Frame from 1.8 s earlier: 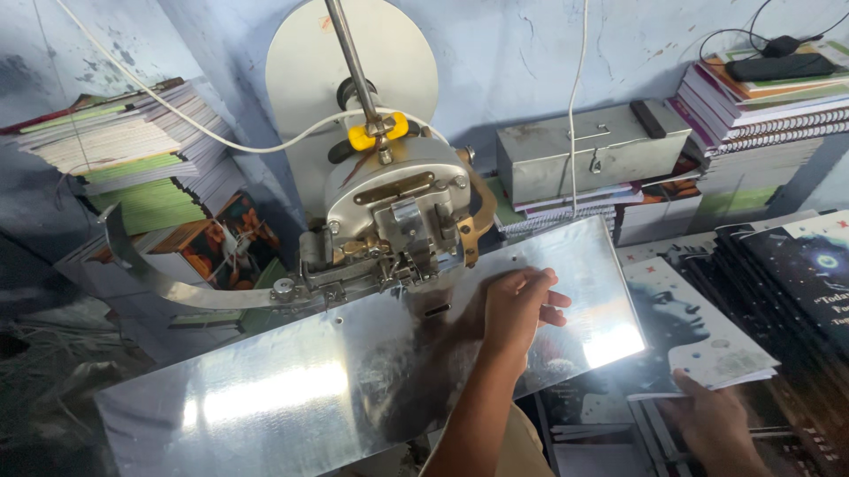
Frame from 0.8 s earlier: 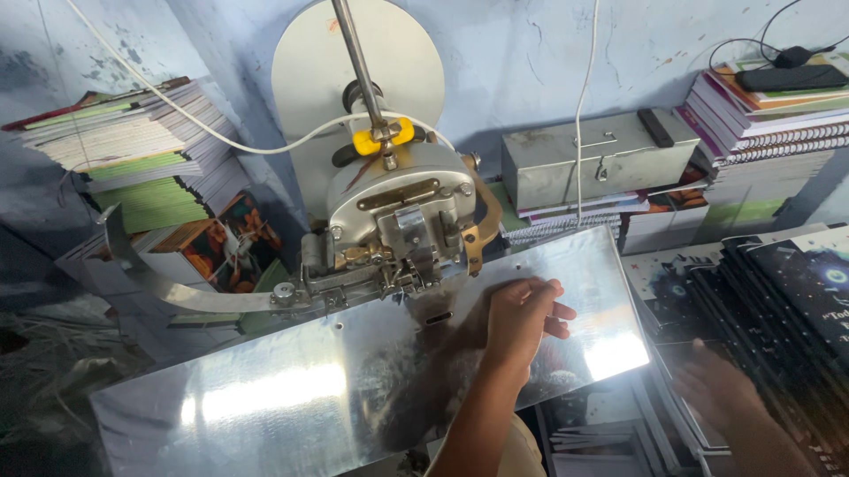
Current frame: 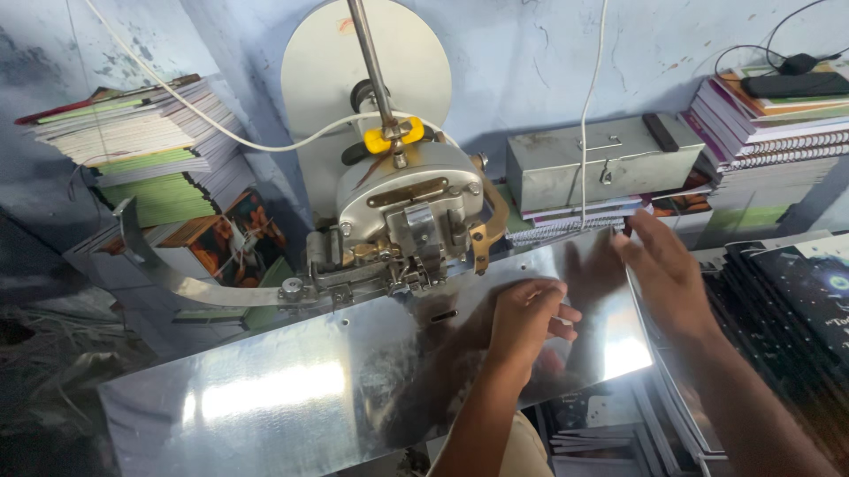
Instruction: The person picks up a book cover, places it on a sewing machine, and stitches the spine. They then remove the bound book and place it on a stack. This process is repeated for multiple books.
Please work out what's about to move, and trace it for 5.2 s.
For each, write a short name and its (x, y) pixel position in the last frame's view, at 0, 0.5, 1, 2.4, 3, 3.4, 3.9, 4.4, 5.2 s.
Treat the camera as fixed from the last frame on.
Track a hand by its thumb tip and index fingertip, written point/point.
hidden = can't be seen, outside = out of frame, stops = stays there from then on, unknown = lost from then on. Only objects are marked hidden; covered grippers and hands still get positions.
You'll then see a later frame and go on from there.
left hand: (559, 291)/(563, 294) (552, 292)/(567, 295) (537, 306)/(542, 286) (335, 350)/(317, 346) (329, 361)/(295, 341) (292, 380)/(283, 348) (289, 392)/(280, 362) (250, 397)/(245, 368) outside
right hand: (621, 241)/(631, 214) (533, 261)/(541, 223) (522, 264)/(533, 250) (516, 277)/(529, 241) (449, 350)/(436, 316) (401, 361)/(372, 331) (331, 359)/(301, 327) (270, 359)/(254, 316) (275, 362)/(275, 318)

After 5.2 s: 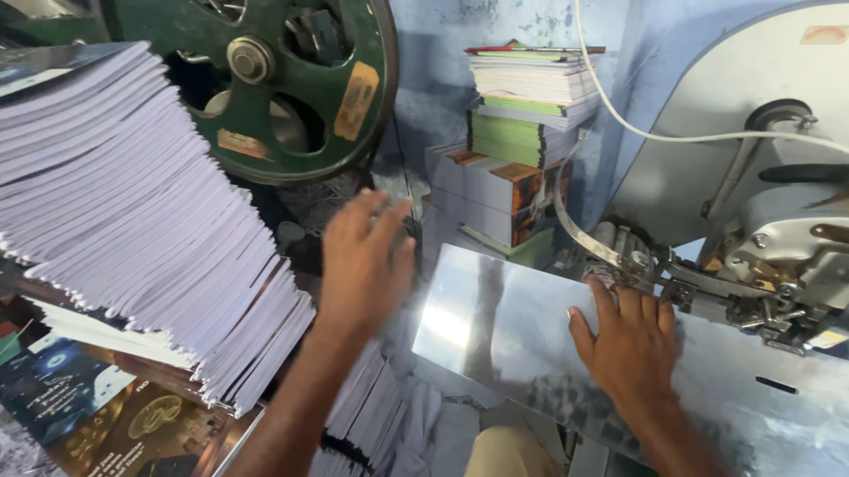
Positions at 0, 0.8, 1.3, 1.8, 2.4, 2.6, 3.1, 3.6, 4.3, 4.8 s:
notebook with blue and white face cover: (46, 66) (46, 66) outside outside outside outside outside (17, 198) (191, 213) (308, 220)
left hand: (409, 245)/(406, 202) (102, 123)/(40, 44) (66, 140)/(49, 124) (80, 140)/(70, 137) (64, 172)/(59, 158) (93, 195)/(91, 179) (157, 261)/(139, 215) (11, 235)/outside (152, 219)/(145, 193) (257, 230)/(257, 200)
right hand: (573, 311)/(593, 277) (580, 316)/(602, 283) (585, 318)/(607, 285) (539, 320)/(547, 284) (341, 260)/(353, 226) (284, 192)/(278, 201) (246, 187)/(238, 199) (291, 223)/(280, 223) (376, 276)/(363, 276) (444, 300)/(434, 282)

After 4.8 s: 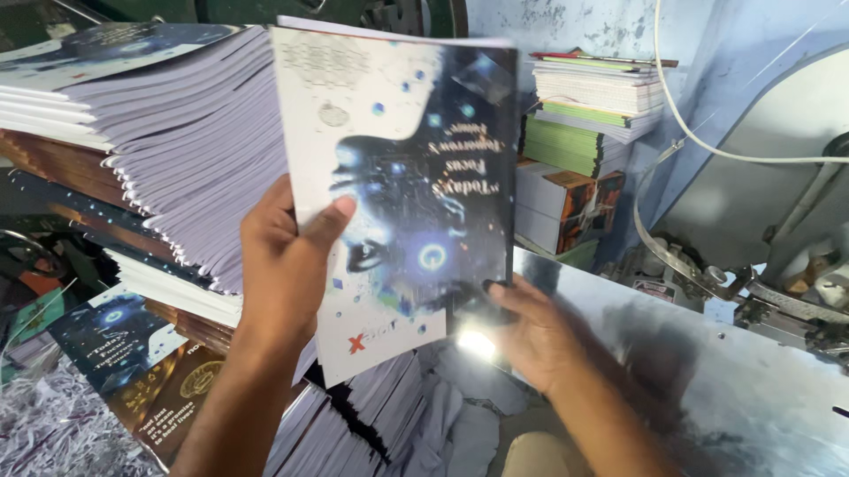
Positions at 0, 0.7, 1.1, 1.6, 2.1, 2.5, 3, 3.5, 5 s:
notebook with blue and white face cover: (398, 199) (510, 279) (558, 301) (633, 324) (685, 332) (699, 333) (697, 336) (700, 343) (686, 355)
left hand: (345, 204)/(346, 177) (479, 253)/(493, 229) (535, 267)/(546, 247) (620, 287)/(633, 269) (695, 292)/(713, 252) (699, 288)/(745, 254) (687, 289)/(728, 268) (696, 304)/(728, 288) (571, 343)/(575, 336)
right hand: (498, 294)/(488, 276) (605, 310)/(597, 291) (656, 360)/(637, 335) (710, 390)/(693, 377) (742, 404)/(730, 383) (751, 406)/(736, 387) (744, 407)/(730, 388) (751, 405)/(738, 380) (759, 406)/(749, 385)

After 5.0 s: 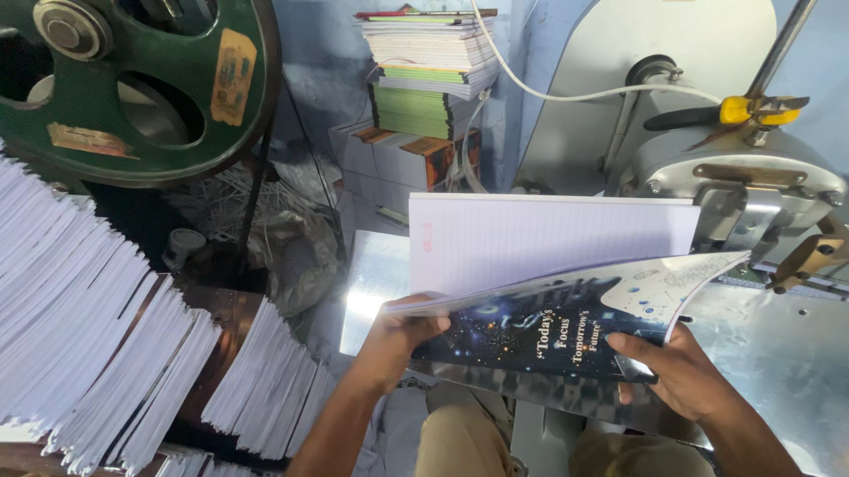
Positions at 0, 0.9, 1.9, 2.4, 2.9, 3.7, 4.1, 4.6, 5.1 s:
notebook with blue and white face cover: (547, 311) (541, 329) (518, 278) (512, 281) (479, 291) (398, 300) (361, 279) (367, 271) (393, 296)
left hand: (448, 323)/(452, 314) (422, 343)/(433, 319) (353, 383)/(371, 322) (339, 368)/(355, 331) (311, 360)/(317, 332) (256, 340)/(253, 307) (220, 311)/(229, 289) (250, 264)/(260, 248) (310, 241)/(317, 236)
right hand: (616, 339)/(609, 320) (654, 357)/(632, 339) (669, 383)/(662, 349) (690, 330)/(663, 368) (678, 329)/(640, 363) (603, 355)/(569, 346) (527, 347)/(524, 329) (487, 296)/(471, 282) (494, 262)/(483, 259)

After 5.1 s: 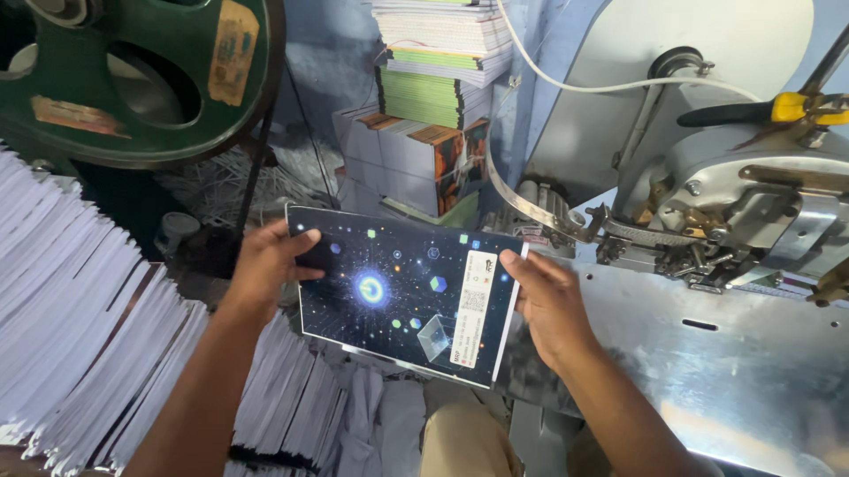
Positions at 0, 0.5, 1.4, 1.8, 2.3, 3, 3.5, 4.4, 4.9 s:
notebook with blue and white face cover: (402, 294) (425, 312) (466, 324) (498, 334) (529, 341) (586, 355) (610, 357) (626, 356) (635, 359)
left hand: (314, 233)/(321, 228) (357, 240)/(352, 231) (397, 250)/(373, 231) (427, 259)/(402, 238) (448, 269)/(441, 244) (503, 278)/(493, 254) (528, 281)/(519, 257) (545, 282)/(535, 258) (549, 283)/(540, 260)
right hand: (512, 262)/(499, 257) (512, 269)/(525, 297) (560, 282)/(587, 312) (596, 290)/(623, 321) (626, 297)/(655, 332) (694, 311)/(714, 344) (722, 317)/(755, 336) (742, 327)/(755, 289) (749, 327)/(759, 290)

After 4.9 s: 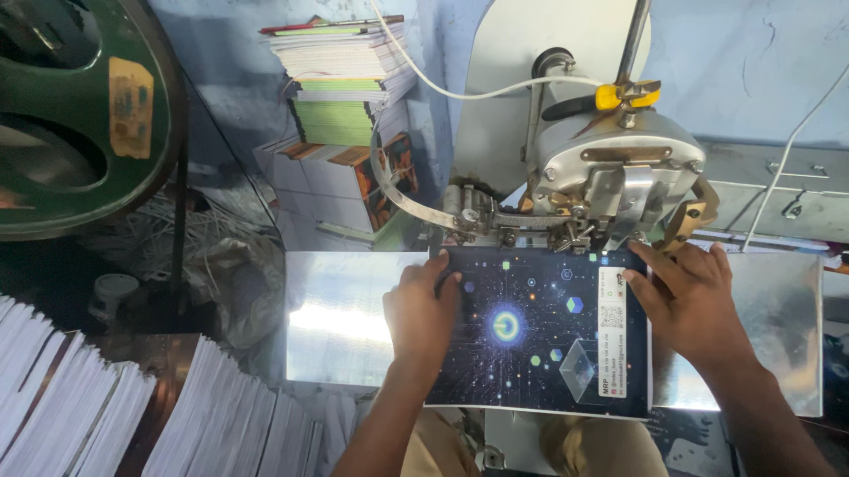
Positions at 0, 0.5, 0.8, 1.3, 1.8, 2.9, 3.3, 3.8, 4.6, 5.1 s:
notebook with blue and white face cover: (540, 330) (554, 330) (565, 329) (585, 330) (597, 333) (605, 335) (631, 336) (647, 338) (668, 340) (673, 339)
left hand: (453, 275)/(444, 255) (471, 276)/(459, 255) (481, 275)/(469, 255) (498, 279)/(489, 258) (513, 288)/(500, 260) (521, 287)/(508, 259) (542, 289)/(530, 261) (558, 295)/(543, 264) (569, 302)/(560, 271) (573, 305)/(563, 270)
right hand: (631, 282)/(635, 248) (646, 278)/(640, 242) (630, 283)/(629, 241) (622, 286)/(631, 242) (636, 289)/(647, 246) (644, 289)/(657, 247) (632, 294)/(630, 247) (618, 291)/(624, 245) (639, 292)/(647, 249) (644, 291)/(649, 248)

